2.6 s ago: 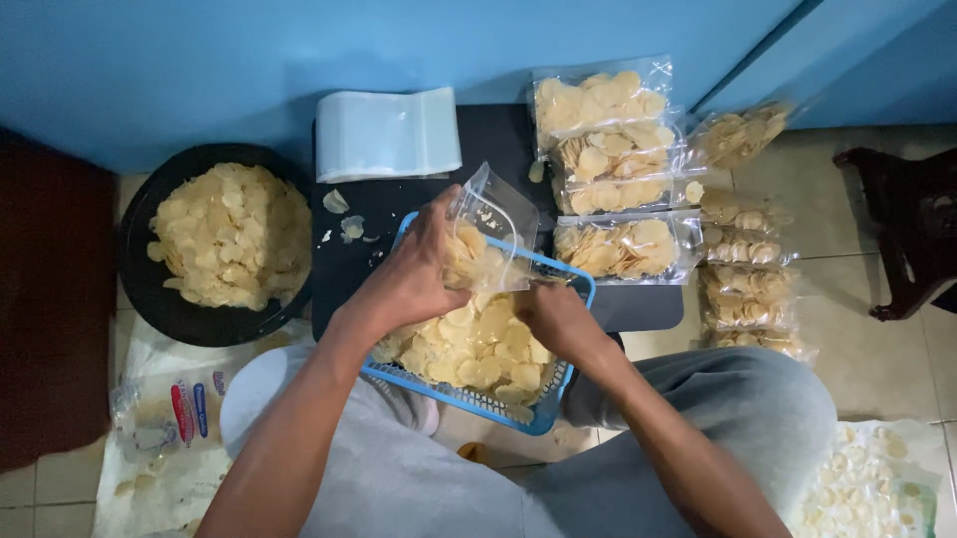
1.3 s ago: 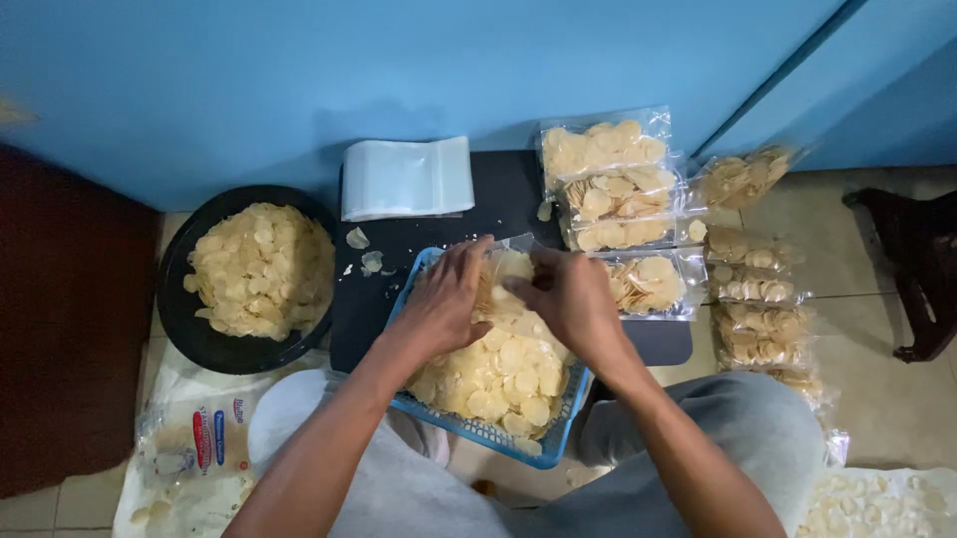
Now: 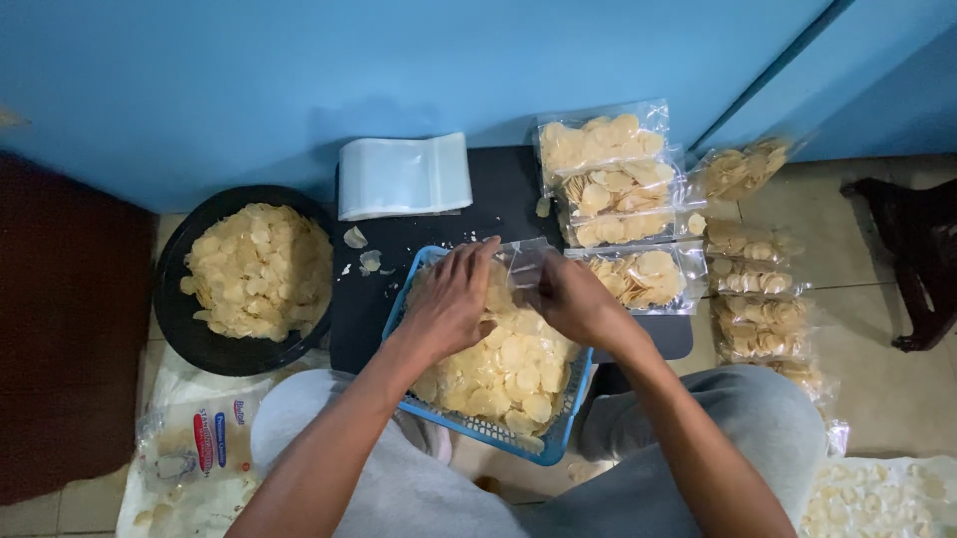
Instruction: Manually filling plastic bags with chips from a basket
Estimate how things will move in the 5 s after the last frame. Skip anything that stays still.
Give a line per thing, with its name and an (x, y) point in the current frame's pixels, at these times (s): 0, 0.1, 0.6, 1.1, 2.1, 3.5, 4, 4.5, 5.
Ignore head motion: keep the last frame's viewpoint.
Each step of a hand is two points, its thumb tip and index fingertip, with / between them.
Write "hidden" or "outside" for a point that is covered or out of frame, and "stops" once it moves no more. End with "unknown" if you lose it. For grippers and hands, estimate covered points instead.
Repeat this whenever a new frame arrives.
clear plastic bag of chips: (502, 278) (502, 277) (506, 278) (502, 276) (495, 269) (484, 273) (492, 281) (497, 280) (500, 289)
small bunch of pale yellow chips: hidden hidden hidden hidden hidden hidden hidden (551, 273) (503, 294)
left hand: (486, 327)/(496, 238) (486, 327)/(495, 237) (490, 333)/(497, 234) (495, 331)/(491, 225) (488, 315)/(478, 215) (471, 315)/(464, 214) (472, 320)/(474, 223) (480, 328)/(484, 231) (482, 332)/(496, 235)
right hand: (525, 294)/(542, 296) (519, 292)/(536, 293) (531, 284)/(533, 291) (537, 285)/(512, 292) (560, 270)/(525, 255) (543, 351)/(532, 332) (542, 332)/(555, 325) (561, 277)/(563, 260) (522, 293)/(523, 296)

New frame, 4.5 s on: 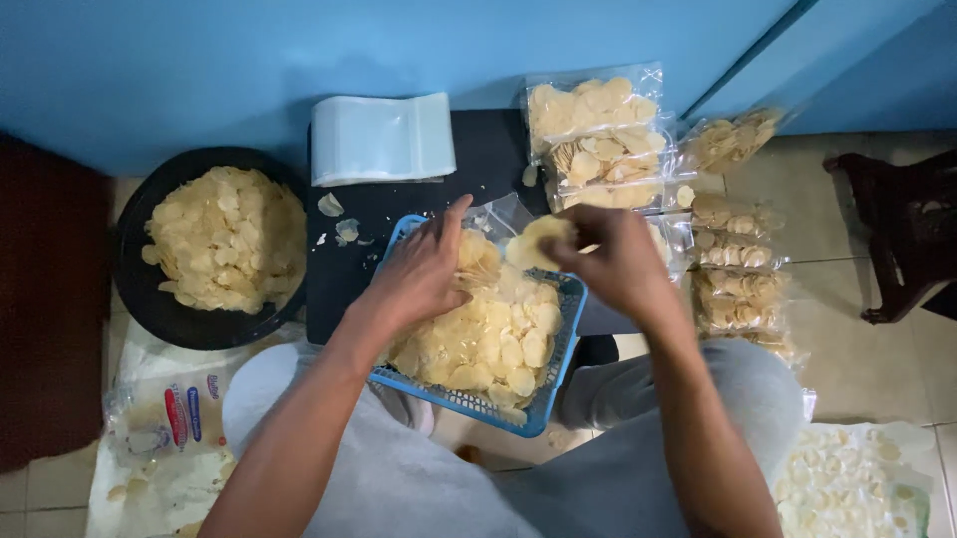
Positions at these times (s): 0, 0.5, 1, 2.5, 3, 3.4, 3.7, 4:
clear plastic bag of chips: (481, 251) (485, 261) (484, 259) (474, 239) (458, 231) (440, 237) (433, 237) (436, 228)
blue plastic basket of chips: (474, 329) (474, 329) (474, 329) (471, 328) (462, 324) (444, 320) (436, 299) (444, 296)
small bunch of pale yellow chips: (538, 244) (487, 265) hidden hidden hidden hidden hidden hidden
left hand: (464, 300)/(469, 199) (466, 304)/(481, 203) (467, 304)/(480, 200) (457, 287)/(453, 185) (449, 281)/(428, 167) (434, 284)/(413, 178) (429, 286)/(404, 177) (430, 281)/(400, 171)
right hand: (549, 249)/(551, 230) (507, 264)/(508, 268) (503, 250)/(517, 259) (549, 326)/(593, 332) (562, 327)/(581, 326) (527, 330)/(559, 292) (534, 284)/(541, 261) (548, 268)/(546, 245)

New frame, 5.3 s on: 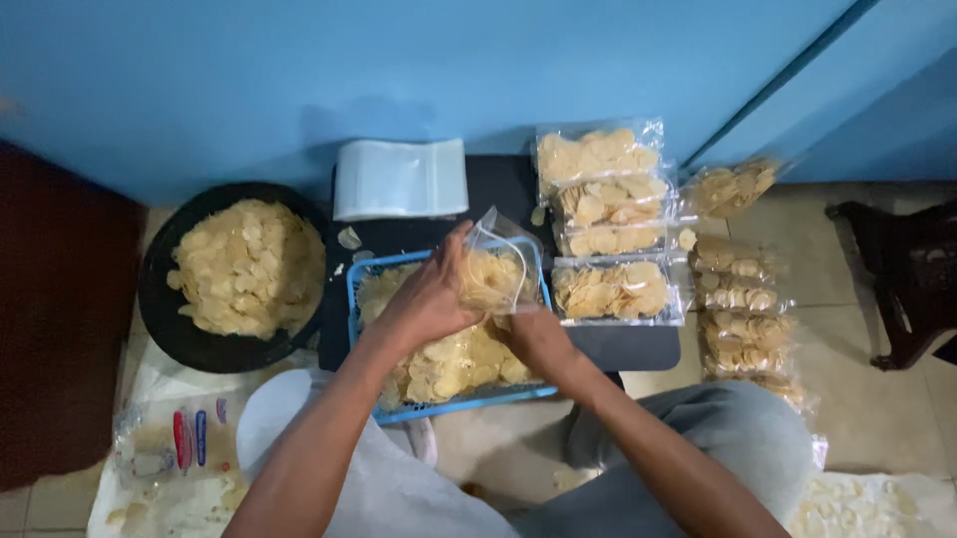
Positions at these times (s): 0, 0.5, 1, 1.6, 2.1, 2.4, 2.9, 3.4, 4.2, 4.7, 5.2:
small bunch of pale yellow chips: hidden hidden hidden hidden (581, 237) (518, 262) (510, 268) hidden hidden hidden hidden
right hand: (493, 331)/(506, 326) (499, 332)/(510, 330) (523, 315)/(531, 319) (498, 343)/(505, 334) (586, 252)/(597, 227) (524, 280)/(538, 266) (538, 262)/(531, 267) (526, 267)/(538, 261) (515, 270)/(512, 261) (537, 229)/(507, 245) (526, 281)/(518, 266)

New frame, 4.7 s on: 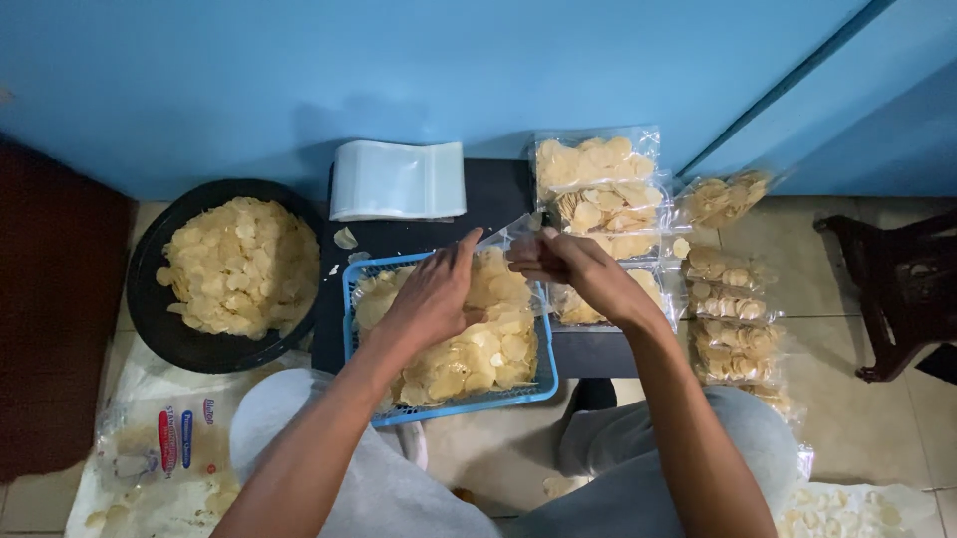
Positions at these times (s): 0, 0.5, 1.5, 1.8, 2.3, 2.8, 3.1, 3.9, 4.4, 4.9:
clear plastic bag of chips: (495, 275) (493, 273) (445, 214) (457, 220) (428, 211) (480, 246) (487, 256) (496, 266) (496, 270) (494, 281)
small bunch of pale yellow chips: hidden hidden hidden hidden hidden (575, 218) (551, 242) (513, 266) hidden hidden
left hand: (478, 321)/(477, 234) (484, 317)/(476, 230) (467, 264)/(401, 179) (485, 276)/(415, 181) (469, 253)/(379, 175) (480, 292)/(453, 205) (477, 300)/(472, 215) (473, 305)/(484, 224) (472, 304)/(484, 226) (483, 323)/(491, 238)
right hand: (538, 232)/(507, 248) (525, 284)/(518, 269) (545, 316)/(545, 302) (523, 320)/(519, 308) (520, 321)/(521, 319) (581, 212)/(590, 208) (561, 243)/(569, 234) (543, 265)/(545, 259) (534, 284)/(538, 287) (516, 292)/(532, 298)

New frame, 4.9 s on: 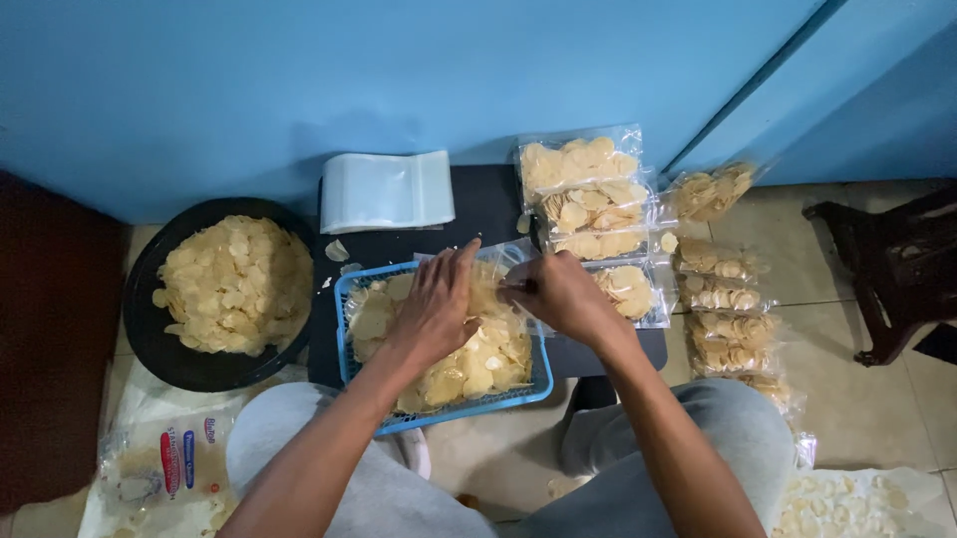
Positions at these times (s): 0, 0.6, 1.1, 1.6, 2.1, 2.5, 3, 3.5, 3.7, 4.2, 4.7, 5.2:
clear plastic bag of chips: (481, 284) (484, 288) (469, 255) (463, 254) (472, 272) (480, 273) (483, 278) (487, 285) (489, 292) (481, 270) stops
single pale yellow chip: hidden hidden hidden hidden (548, 217) (514, 249) (485, 262) hidden hidden hidden hidden hidden
left hand: (474, 326)/(476, 242) (496, 342)/(482, 240) (472, 295)/(436, 203) (476, 296)/(434, 202) (474, 310)/(452, 214) (475, 315)/(458, 223) (480, 322)/(466, 229) (486, 326)/(477, 232) (489, 335)/(481, 238) (481, 311)/(458, 221) (480, 305)/(447, 213) (481, 315)/(448, 216)
right hand: (503, 294)/(519, 299) (508, 291)/(514, 304) (567, 225)/(559, 229) (513, 313)/(514, 312) (559, 221)/(564, 219) (541, 257)/(536, 257) (507, 264)/(505, 272) (507, 260)/(509, 268) (505, 274)/(515, 282) (517, 260)/(511, 239) (506, 385)/(510, 360) (575, 291)/(565, 294)

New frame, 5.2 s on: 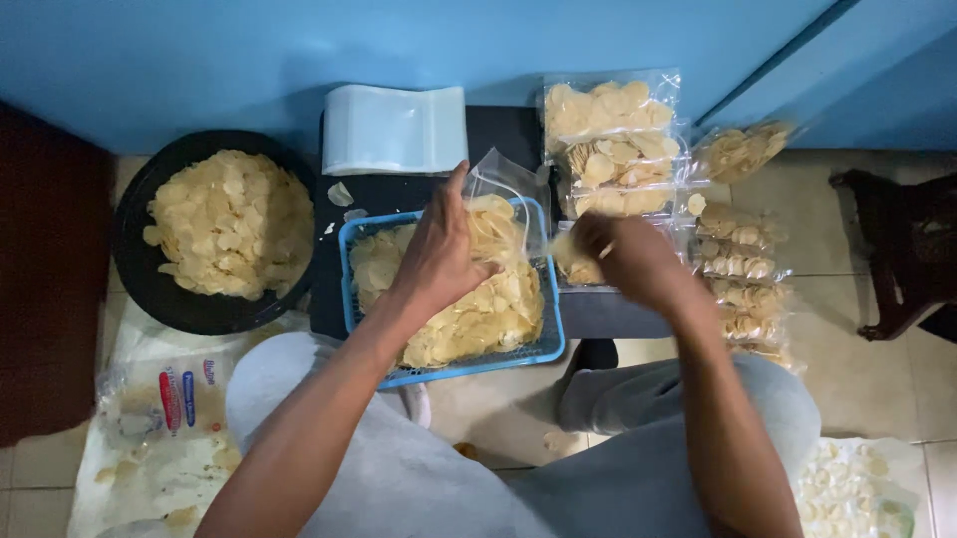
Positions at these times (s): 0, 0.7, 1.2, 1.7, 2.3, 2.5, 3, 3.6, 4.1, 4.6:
clear plastic bag of chips: (496, 221) (505, 239) (506, 235) (505, 231) (493, 221) (491, 216) (493, 216) (501, 234) stops
small bunch of pale yellow chips: (570, 250) (505, 246) hidden hidden hidden hidden hidden hidden hidden hidden
small bunch of pale yellow chips: hidden hidden hidden hidden hidden hidden hidden (565, 216) (515, 228) hidden
left hand: (496, 272)/(468, 161) (505, 289)/(498, 181) (511, 285)/(491, 174) (514, 290)/(490, 175) (497, 263)/(458, 156) (494, 260)/(454, 156) (499, 263)/(457, 155) (510, 283)/(479, 172) (514, 286)/(500, 181) (512, 282)/(493, 175)
right hand: (599, 251)/(587, 254) (514, 242)/(526, 238) (515, 266)/(512, 241) (514, 262)/(506, 261) (561, 225)/(565, 229) (502, 319)/(495, 317) (477, 340)/(480, 334) (573, 221)/(584, 194) (527, 228)/(528, 216) (548, 249)/(522, 201)

